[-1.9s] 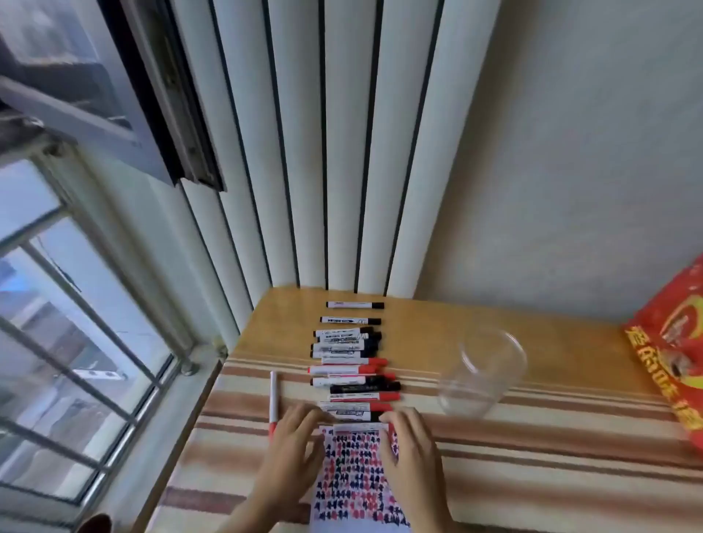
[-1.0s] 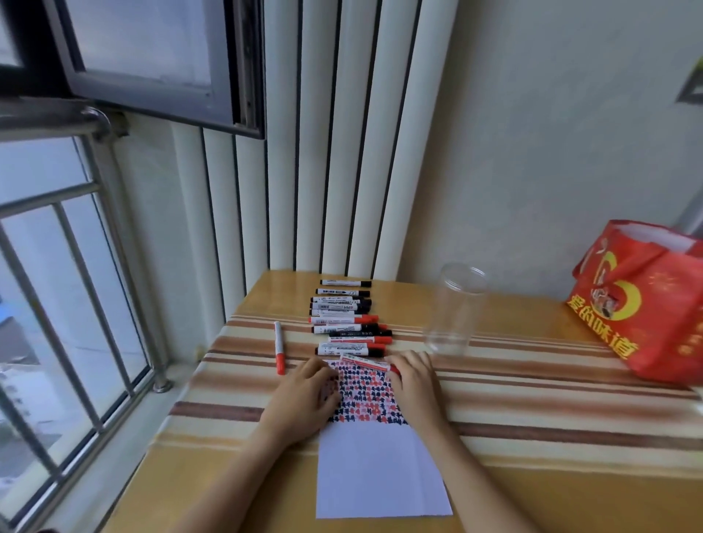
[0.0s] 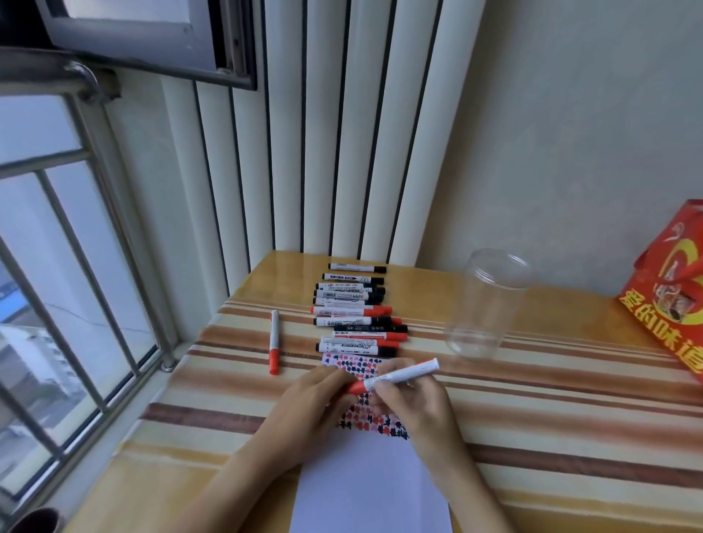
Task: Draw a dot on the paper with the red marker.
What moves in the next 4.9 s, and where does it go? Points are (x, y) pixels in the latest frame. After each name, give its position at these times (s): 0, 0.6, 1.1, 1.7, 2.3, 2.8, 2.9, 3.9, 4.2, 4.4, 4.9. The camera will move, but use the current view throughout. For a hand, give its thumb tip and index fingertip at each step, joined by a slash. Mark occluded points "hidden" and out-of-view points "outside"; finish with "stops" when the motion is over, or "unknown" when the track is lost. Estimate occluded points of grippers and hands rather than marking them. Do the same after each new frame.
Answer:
red whiteboard marker: (393, 377) (373, 399) (378, 402) (376, 404) (379, 404) (428, 379) (434, 371) (404, 414) (388, 414) (387, 420) (386, 422)
red marker cap: (357, 388) (351, 394) (361, 398) (359, 401) (357, 398) (374, 385) (376, 371) stops
left hand: (357, 392)/(354, 391) (346, 387)/(345, 393) (348, 399)/(356, 394) (349, 400)/(347, 404) (343, 398)/(342, 400) (374, 391)/(375, 368) (367, 391)/(373, 356) (339, 406)/(347, 371) (338, 406)/(348, 368) (338, 407)/(348, 367) (341, 412)/(348, 368)
right hand: (377, 384)/(382, 375) (361, 400)/(365, 399) (359, 405)/(373, 406) (352, 411)/(372, 408) (361, 404)/(387, 413) (424, 378)/(419, 352) (430, 375)/(420, 357) (368, 406)/(374, 411) (356, 415)/(366, 418) (355, 422)/(369, 423) (354, 426)/(367, 428)

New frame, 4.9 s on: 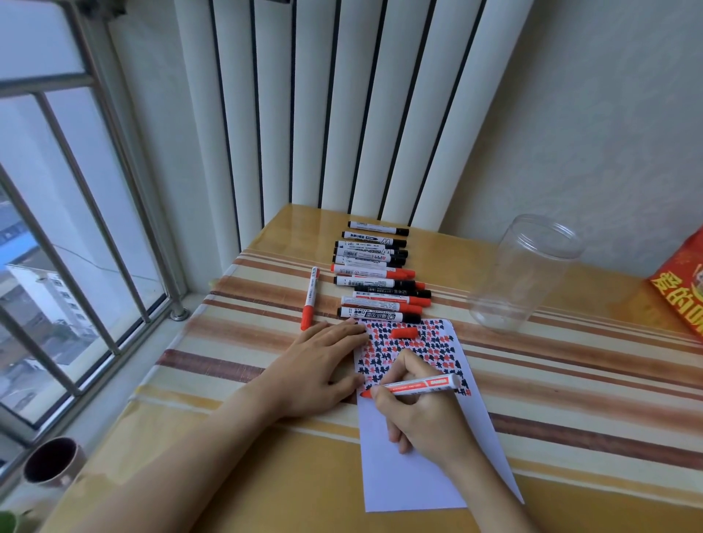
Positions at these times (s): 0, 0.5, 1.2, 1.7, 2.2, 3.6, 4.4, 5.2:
red whiteboard marker: (412, 387) (411, 388) (411, 386) (431, 372) (434, 372) (425, 362) (408, 373) (410, 373)
red marker cap: (404, 333) (404, 333) (404, 333) (404, 333) (396, 324) (385, 359) (374, 365) (375, 366)
left hand: (364, 373)/(371, 329) (364, 373)/(371, 329) (363, 372)/(371, 328) (382, 343)/(384, 313) (385, 329)/(389, 320) (381, 361)/(382, 352) (366, 360)/(368, 352) (373, 361)/(375, 351)
right hand: (377, 388)/(392, 391) (378, 392)/(391, 394) (378, 384)/(392, 390) (397, 371)/(407, 380) (401, 368)/(411, 378) (418, 353)/(409, 353) (402, 383)/(410, 376) (410, 369)/(415, 372)

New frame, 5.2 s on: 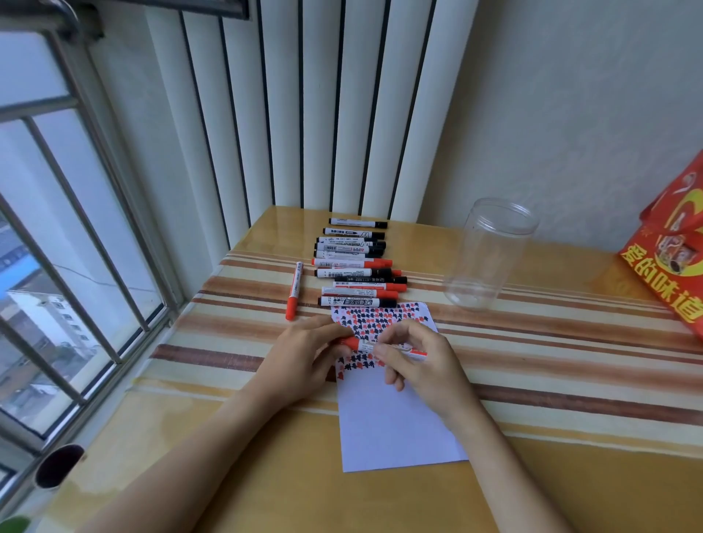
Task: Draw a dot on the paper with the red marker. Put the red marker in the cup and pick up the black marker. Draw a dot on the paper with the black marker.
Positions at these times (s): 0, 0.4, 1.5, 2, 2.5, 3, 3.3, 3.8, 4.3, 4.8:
red whiteboard marker: (384, 349) (439, 288) (478, 276) (480, 298) (475, 290) stops
red marker cap: (348, 343) (400, 292) (470, 305) (476, 321) (485, 316) stops
black whiteboard marker: (357, 301) (357, 301) (357, 301) (357, 301) (353, 300) (368, 296) (378, 319) (358, 345) (391, 328) (394, 344)
black marker cap: (388, 302) (388, 302) (388, 302) (388, 302) (378, 316) (366, 333) (339, 330) (346, 336) (327, 323) (335, 336)
clear plastic cup: (490, 254) (490, 254) (473, 275) (488, 279) stops
left hand: (347, 340)/(351, 332) (342, 338)/(349, 324) (340, 342)/(347, 328) (337, 345)/(347, 328) (339, 344)/(348, 328) (349, 335)/(354, 315) (342, 333)/(348, 327) (349, 334)/(341, 343) (335, 325)/(336, 321) (341, 370)/(347, 317)
right hand: (381, 344)/(386, 347) (464, 281)/(468, 281) (485, 252)/(488, 243) (491, 264)/(490, 245) (375, 296)/(371, 294) (369, 310)/(369, 313) (387, 314)/(385, 325) (346, 349)/(353, 343) (391, 329)/(385, 331) (400, 342)/(384, 314)

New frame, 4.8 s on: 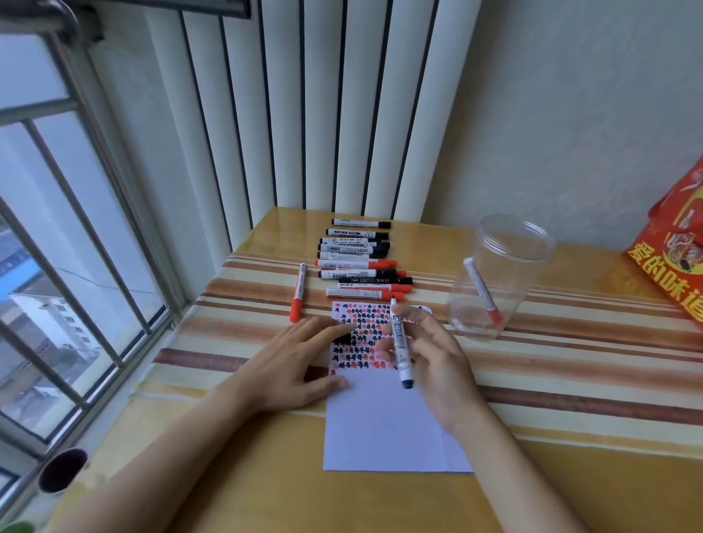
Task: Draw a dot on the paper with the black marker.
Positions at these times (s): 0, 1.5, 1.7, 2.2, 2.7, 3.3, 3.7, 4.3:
black whiteboard marker: (401, 346) (403, 365) (398, 365) (394, 365) (397, 364) (396, 364) (406, 357) (398, 351)
left hand: (348, 374)/(353, 319) (349, 391)/(345, 319) (349, 390)/(346, 320) (349, 389)/(346, 320) (350, 389)/(346, 320) (350, 390)/(346, 321) (335, 351)/(345, 337) (340, 341)/(353, 333)
right hand: (407, 344)/(391, 316) (363, 365)/(377, 372) (361, 366)/(374, 371) (358, 367)/(371, 372) (361, 368)/(374, 375) (359, 365)/(374, 372) (366, 356)/(375, 363) (375, 342)/(370, 344)

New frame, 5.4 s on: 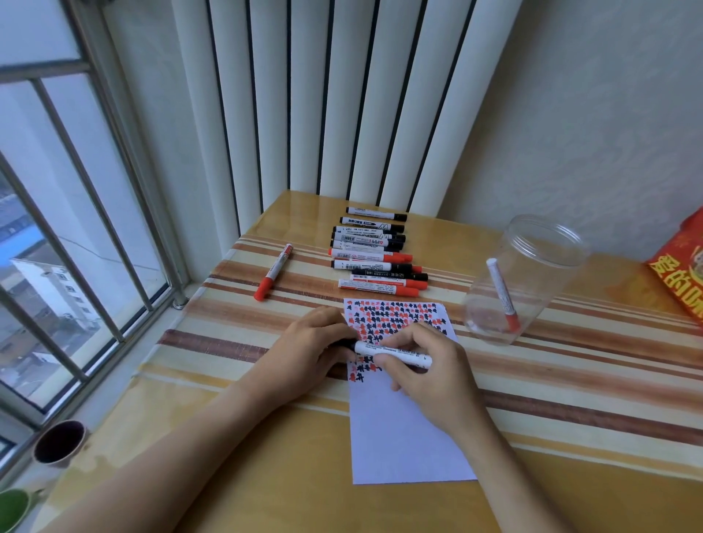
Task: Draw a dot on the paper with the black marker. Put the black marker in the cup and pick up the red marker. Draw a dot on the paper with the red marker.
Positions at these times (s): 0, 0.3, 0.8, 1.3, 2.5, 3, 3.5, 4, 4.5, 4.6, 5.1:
black whiteboard marker: (390, 354) (394, 346) (573, 217) hidden (517, 300) stops
black marker cap: (346, 345) (349, 345) (533, 238) hidden (491, 325) stops
red whiteboard marker: (274, 273) (274, 273) (277, 267) (305, 285) (394, 345) (431, 338) (434, 347) (432, 361) (417, 368) stops
red marker cap: (264, 289) (264, 289) (270, 289) (277, 288) (367, 339) (376, 313) (374, 297) stops
left hand: (351, 350)/(356, 337) (362, 354)/(360, 338) (276, 302)/(267, 277) (277, 297)/(281, 285) (359, 337)/(369, 336) (386, 315)/(382, 302) (362, 390)/(358, 317) (369, 391)/(360, 321) (363, 387)/(360, 317) (364, 391)/(359, 318) (367, 398)/(357, 317)
right hand: (381, 358)/(389, 355) (403, 332)/(408, 326) (596, 199)/(607, 187) (518, 279)/(503, 275) (376, 347)/(387, 338) (424, 338)/(421, 313) (424, 346)/(410, 314) (403, 349)/(398, 342) (386, 368)/(402, 373) stops

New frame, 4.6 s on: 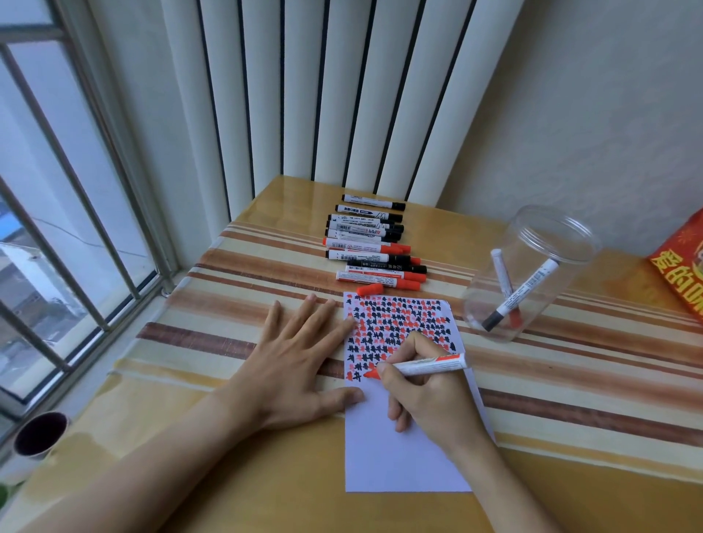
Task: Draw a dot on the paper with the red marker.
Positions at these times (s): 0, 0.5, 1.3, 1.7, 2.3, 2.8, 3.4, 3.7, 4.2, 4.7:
red whiteboard marker: (416, 368) (417, 368) (419, 366) (420, 367) (418, 365) (438, 359) (451, 352) (453, 350) (433, 357) (415, 345)
red marker cap: (370, 290) (370, 290) (370, 290) (370, 290) (370, 290) (370, 290) (370, 298) (367, 329) (378, 347) (373, 338)
left hand: (359, 391)/(355, 312) (362, 398)/(353, 311) (362, 398)/(353, 311) (363, 398)/(353, 311) (362, 398)/(353, 310) (364, 388)/(356, 311) (376, 302)/(374, 294) (359, 334)/(366, 326) (374, 349)/(382, 341) (370, 338)/(365, 332)
right hand: (383, 365)/(399, 372) (383, 365)/(398, 371) (386, 363)/(399, 371) (387, 365)/(401, 372) (387, 362)/(398, 370) (401, 355)/(413, 367) (414, 340)/(420, 349) (414, 337)/(420, 341) (394, 352)/(402, 349) (423, 345)/(419, 337)

